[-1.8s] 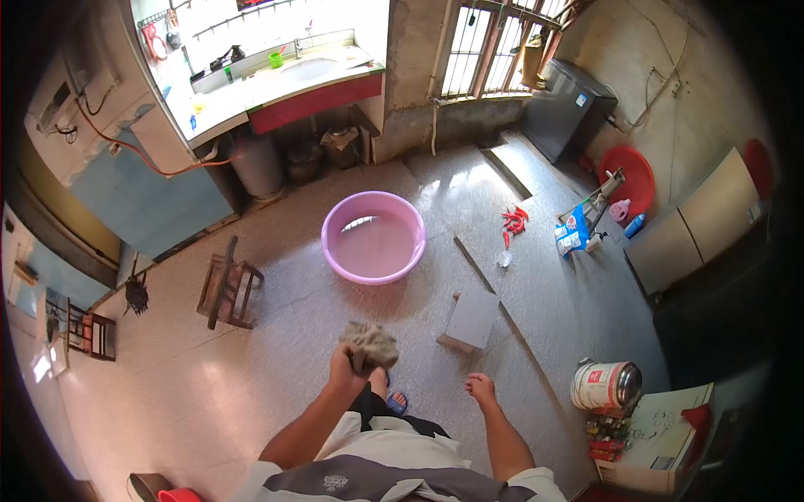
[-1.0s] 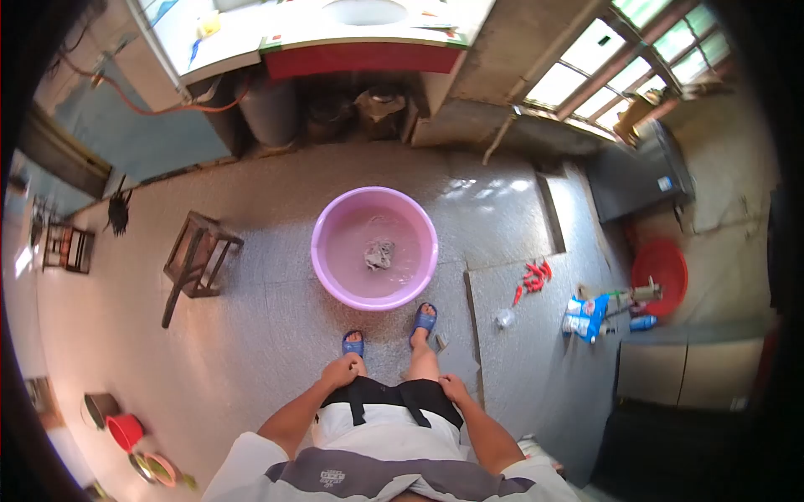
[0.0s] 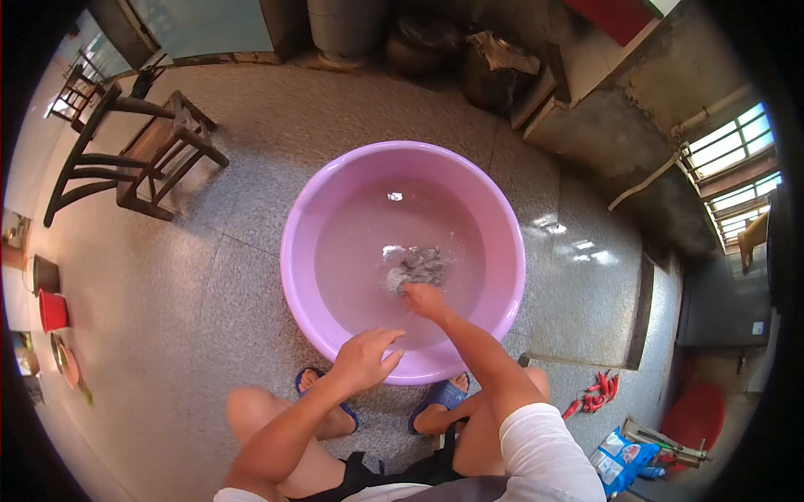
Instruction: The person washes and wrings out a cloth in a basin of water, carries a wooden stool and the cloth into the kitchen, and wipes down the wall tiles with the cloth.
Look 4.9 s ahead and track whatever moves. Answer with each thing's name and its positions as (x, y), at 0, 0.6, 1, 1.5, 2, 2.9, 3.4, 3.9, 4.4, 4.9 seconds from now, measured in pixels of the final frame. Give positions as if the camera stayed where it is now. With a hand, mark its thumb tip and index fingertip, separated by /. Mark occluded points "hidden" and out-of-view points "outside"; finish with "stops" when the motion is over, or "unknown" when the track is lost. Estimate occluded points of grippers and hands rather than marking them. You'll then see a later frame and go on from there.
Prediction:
gray cloth: (416, 271) (394, 299) (411, 305) (374, 321) (397, 311) (365, 336) (411, 306) (354, 336) (396, 317) (377, 311)
left hand: (399, 355)/(401, 332) (367, 281)/(390, 285) (398, 296)/(402, 296) (366, 294)/(375, 308) (385, 289)/(390, 291) (362, 302)/(375, 302) (385, 313)/(375, 309) (348, 291)/(371, 309) (389, 294)/(387, 296) (377, 307)/(354, 301)
right hand: (407, 296)/(411, 289) (386, 309)/(387, 315) (427, 281)/(432, 279) (377, 294)/(373, 299) (409, 281)/(415, 284) (347, 340)/(356, 347) (440, 289)/(448, 289) (353, 319)/(352, 327) (404, 289)/(411, 286) (380, 307)/(381, 309)

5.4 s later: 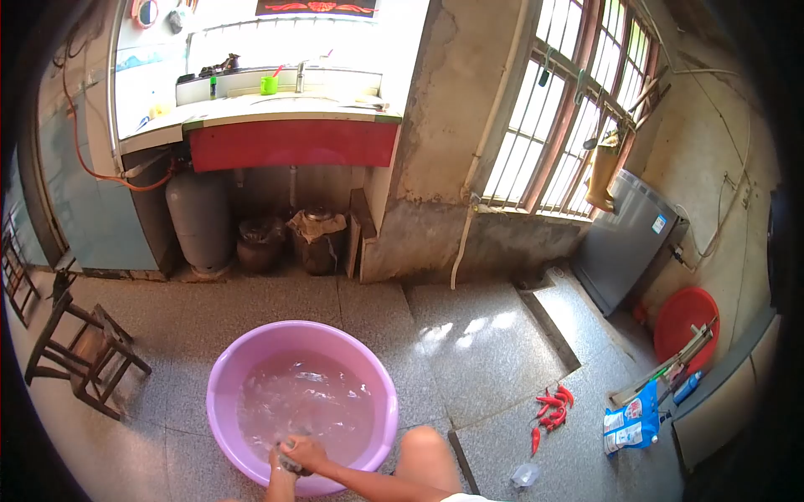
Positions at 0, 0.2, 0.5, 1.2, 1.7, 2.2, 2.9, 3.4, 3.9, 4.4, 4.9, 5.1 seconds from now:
gray cloth: (291, 461) (310, 451) (324, 442) (294, 462) (328, 435) (326, 452) (313, 448) (313, 445) (314, 463) (297, 450) (338, 450) (335, 463)
left hand: (288, 436)/(305, 439) (292, 434)/(300, 436) (304, 461)/(290, 455) (283, 436)/(294, 433) (309, 438)/(304, 439) (300, 439)/(302, 444) (293, 428)/(303, 432) (293, 454)/(284, 452) (284, 448)/(296, 456) (287, 436)/(297, 432) (299, 450)/(300, 451) (303, 449)/(305, 457)
right hand: (280, 443)/(289, 445) (306, 429)/(312, 432) (339, 437)/(345, 436) (284, 449)/(287, 441) (346, 420)/(343, 409) (323, 444)/(320, 437) (300, 421)/(312, 426) (342, 436)/(342, 425) (308, 443)/(308, 446) (287, 440)/(290, 434) (346, 452)/(348, 445) (322, 458)/(327, 458)

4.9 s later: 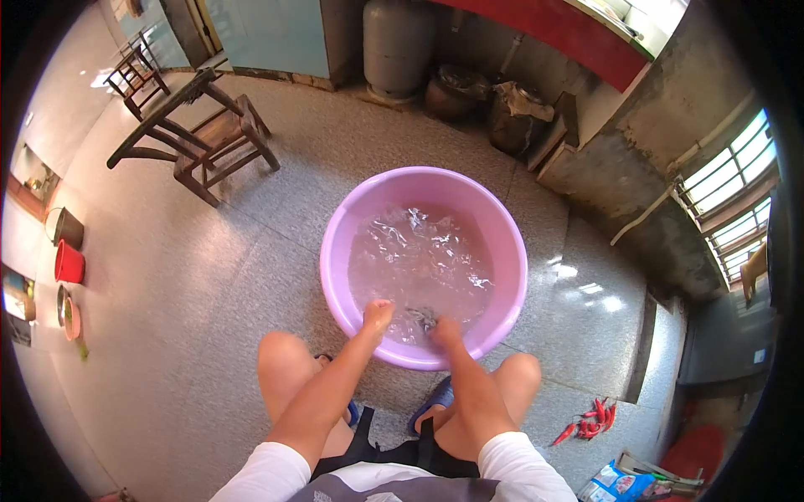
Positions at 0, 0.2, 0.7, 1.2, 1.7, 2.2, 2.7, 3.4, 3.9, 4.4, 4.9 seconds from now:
gray cloth: (423, 323) (416, 335) (405, 307) (422, 304) (405, 319) (419, 312) (425, 291) (418, 299) (423, 304) (417, 308) (431, 321)
left hand: (395, 305)/(394, 307) (399, 307)/(393, 314) (393, 283)/(411, 299) (398, 294)/(389, 285) (389, 292)/(408, 310) (409, 281)/(429, 294) (411, 274)/(425, 275) (426, 310)/(428, 301) (437, 319)/(431, 316) (428, 320)/(412, 306) (437, 316)/(442, 313)
right hand: (429, 329)/(435, 324) (409, 324)/(411, 326) (383, 322)/(388, 325) (440, 303)/(443, 306) (410, 316)/(406, 304) (423, 281)/(423, 268) (447, 261)/(423, 260) (451, 259)/(422, 250) (412, 287)/(414, 280) (414, 273)/(427, 262) (427, 289)/(422, 290)

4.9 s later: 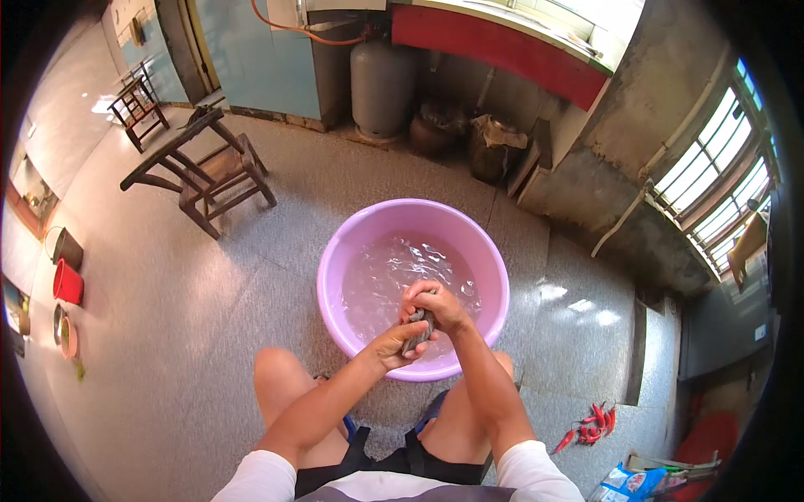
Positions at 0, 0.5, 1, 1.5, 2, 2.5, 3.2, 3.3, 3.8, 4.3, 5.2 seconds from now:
gray cloth: (418, 329) (406, 320) (425, 322) (428, 335) (406, 353) (264, 323) (76, 313) (63, 281) hidden hidden hidden
left hand: (423, 324)/(428, 323) (422, 329)/(418, 329) (418, 337)/(419, 306) (425, 332)/(422, 327) (402, 345)/(404, 346) (248, 333)/(264, 328) (91, 327)/(100, 324) (61, 303)/(67, 301) unknown
right hand: (412, 300)/(408, 301) (406, 298)/(399, 301) (430, 295)/(426, 293) (459, 298)/(450, 315) (455, 329)/(430, 331) (247, 293)/(259, 299) (57, 323)/(62, 332) (57, 282)/(63, 294) unknown

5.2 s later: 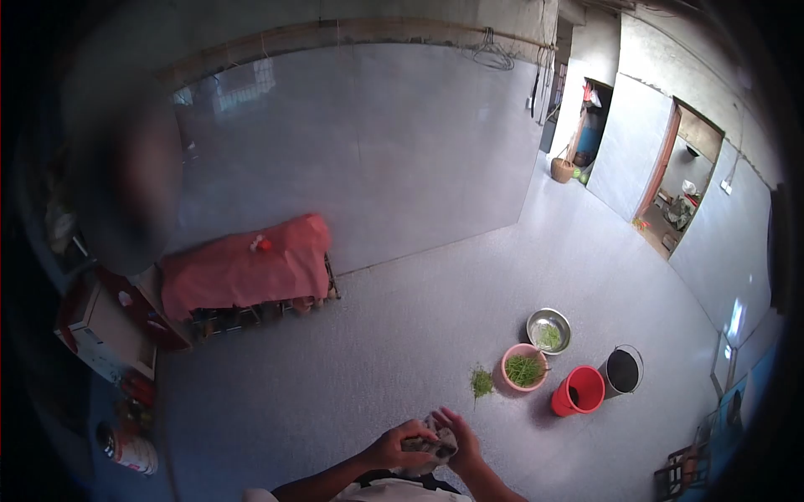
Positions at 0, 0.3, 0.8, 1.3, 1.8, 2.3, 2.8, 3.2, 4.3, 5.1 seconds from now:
gray cloth: (430, 446) (385, 381) (339, 371) (404, 318) (438, 297) (483, 252) (505, 246) (511, 250) (527, 199) (510, 175)
left hand: (425, 459)/(432, 444) (389, 381)/(378, 369) (340, 353)/(337, 357) (404, 304)/(407, 310) (441, 283)/(433, 291) (487, 243)/(483, 249) (506, 237)/(499, 243) (508, 242)/(506, 247) (531, 198)/(530, 202) (510, 172)/(508, 175)
right hand: (454, 423)/(440, 412) (430, 369)/(412, 365) (496, 429)/(491, 430) (493, 379)/(497, 383) (523, 275)/(521, 277) (543, 334)/(541, 337) (570, 301)/(566, 306) (583, 257)/(581, 259) (565, 231)/(564, 235) (550, 203)/(548, 205)

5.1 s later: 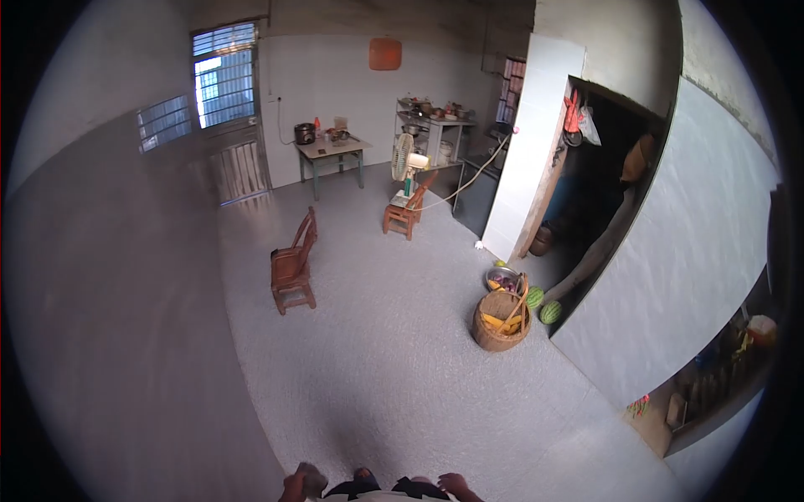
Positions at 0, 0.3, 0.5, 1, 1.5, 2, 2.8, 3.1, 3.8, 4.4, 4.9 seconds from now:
gray cloth: (310, 479) (318, 423) (330, 406) (362, 322) (402, 266) (382, 261) (362, 229) (346, 204) (361, 176) (378, 183) (386, 177)
small reddish-brown wooden chair: (293, 266) (293, 266) (293, 266) (293, 266) (293, 266) (292, 264) (284, 281) (282, 248) (330, 188) (363, 164) (379, 162)
left hand: (309, 470)/(309, 471) (312, 417)/(312, 419) (324, 396)/(328, 393) (352, 319)/(362, 320) (329, 273)/(330, 279) (311, 263)/(305, 261) (297, 267)/(291, 267) (278, 234)/(274, 237) (322, 173)/(321, 176) (362, 151)/(360, 153) (381, 147)/(378, 149)
right hand: (440, 479)/(437, 478) (444, 462)/(442, 464) (435, 433)/(434, 434) (362, 305)/(355, 307) (408, 258)/(400, 257) (382, 259)/(381, 258) (364, 225)/(357, 226) (351, 200)/(346, 202) (361, 174)/(358, 176) (384, 182)/(380, 181) (389, 175)/(389, 178)

